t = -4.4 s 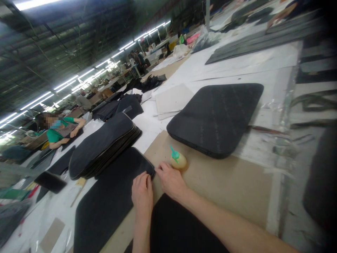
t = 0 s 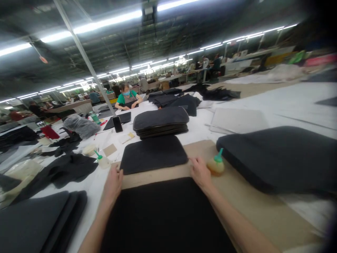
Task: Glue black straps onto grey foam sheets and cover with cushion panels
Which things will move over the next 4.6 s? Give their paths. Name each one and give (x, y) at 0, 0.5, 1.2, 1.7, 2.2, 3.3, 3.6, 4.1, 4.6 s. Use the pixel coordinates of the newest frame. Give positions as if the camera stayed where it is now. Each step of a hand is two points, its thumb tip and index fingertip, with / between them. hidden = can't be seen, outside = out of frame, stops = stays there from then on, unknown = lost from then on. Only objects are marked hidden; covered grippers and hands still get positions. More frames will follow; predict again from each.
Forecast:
amber glue bottle with green nozzle: (216, 165) (216, 165) (182, 185) (121, 231) (112, 246) (127, 192) (150, 184) (205, 179) (244, 214)
left hand: (123, 171)/(121, 166) (161, 252)/(161, 221) (162, 246)/(155, 212) (159, 236)/(148, 209) (156, 232)/(152, 211) (155, 238)/(150, 212) (157, 237)/(153, 213) (159, 234)/(158, 214) (160, 236)/(158, 215)
right hand: (193, 165)/(187, 158) (216, 179)/(229, 169) (177, 198)/(174, 178) outside/(108, 221) outside/(90, 246) (122, 197)/(118, 187) (146, 190)/(143, 178) (201, 185)/(202, 171) (240, 224)/(240, 203)

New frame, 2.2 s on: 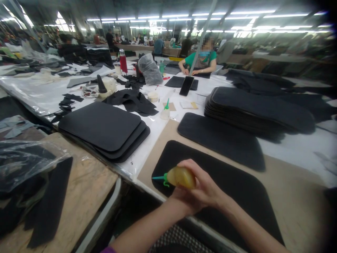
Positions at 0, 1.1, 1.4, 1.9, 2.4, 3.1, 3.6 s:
amber glue bottle with green nozzle: (180, 177) (192, 151) (220, 161) (314, 212) outside outside (222, 232)
left hand: (207, 196)/(209, 180) (219, 202)/(216, 182) (220, 203)/(217, 184) (215, 201)/(219, 188) (215, 202)/(219, 189) (216, 195)/(219, 180) (149, 156)/(157, 150)
right hand: (181, 186)/(178, 168) (193, 153)/(195, 143) (223, 164)/(227, 153) (316, 215)/(334, 206) outside outside (223, 238)/(230, 220)

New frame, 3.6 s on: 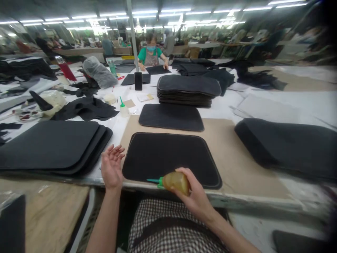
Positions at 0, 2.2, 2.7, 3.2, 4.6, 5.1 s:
amber glue bottle with green nozzle: (175, 183) (222, 132) stops
grey foam sheet: (303, 243) (303, 243) outside outside hidden (211, 175)
right hand: (174, 186)/(176, 172) (283, 221)/(275, 213) outside outside unknown

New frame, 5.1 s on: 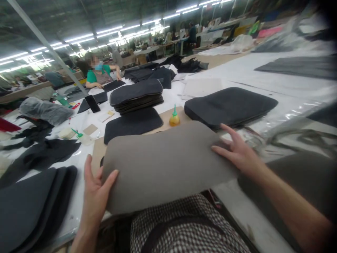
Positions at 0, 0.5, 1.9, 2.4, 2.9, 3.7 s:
grey foam sheet: (166, 165) (139, 163) (141, 164) (145, 164) stops
left hand: (116, 171)/(97, 160) (106, 182)/(103, 175) (108, 184)/(106, 175) (105, 186)/(102, 176) (106, 188)/(104, 177) (104, 187)/(104, 178)

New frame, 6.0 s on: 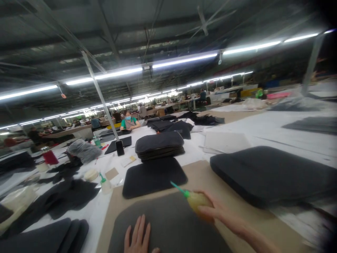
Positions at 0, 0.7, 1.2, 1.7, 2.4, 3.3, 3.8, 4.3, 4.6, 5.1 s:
amber glue bottle with green nozzle: (199, 202) hidden hidden (122, 240) (123, 244) (130, 218) outside (126, 247) (135, 197) (130, 200)

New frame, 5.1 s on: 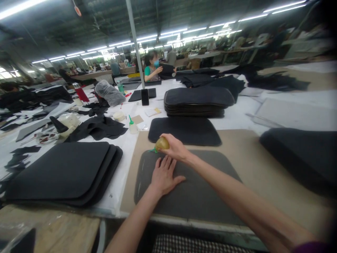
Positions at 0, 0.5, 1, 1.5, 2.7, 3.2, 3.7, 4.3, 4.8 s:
amber glue bottle with green nozzle: (162, 145) (158, 147) (167, 144) (187, 144) (252, 151) (275, 163) (318, 198) outside (202, 210)
left hand: (185, 178)/(177, 160) (185, 178)/(177, 162) (185, 178)/(178, 160) (185, 177)/(179, 160) (183, 177)/(180, 161) (182, 177)/(179, 161) (182, 177)/(179, 161) (182, 176)/(179, 161) (156, 175)/(160, 169)
right hand: (160, 150)/(160, 139) (156, 152)/(156, 140) (164, 149)/(165, 138) (184, 148)/(185, 137) (248, 153)/(251, 143) (270, 163)/(276, 154) (313, 197)/(317, 185) outside (198, 216)/(197, 189)

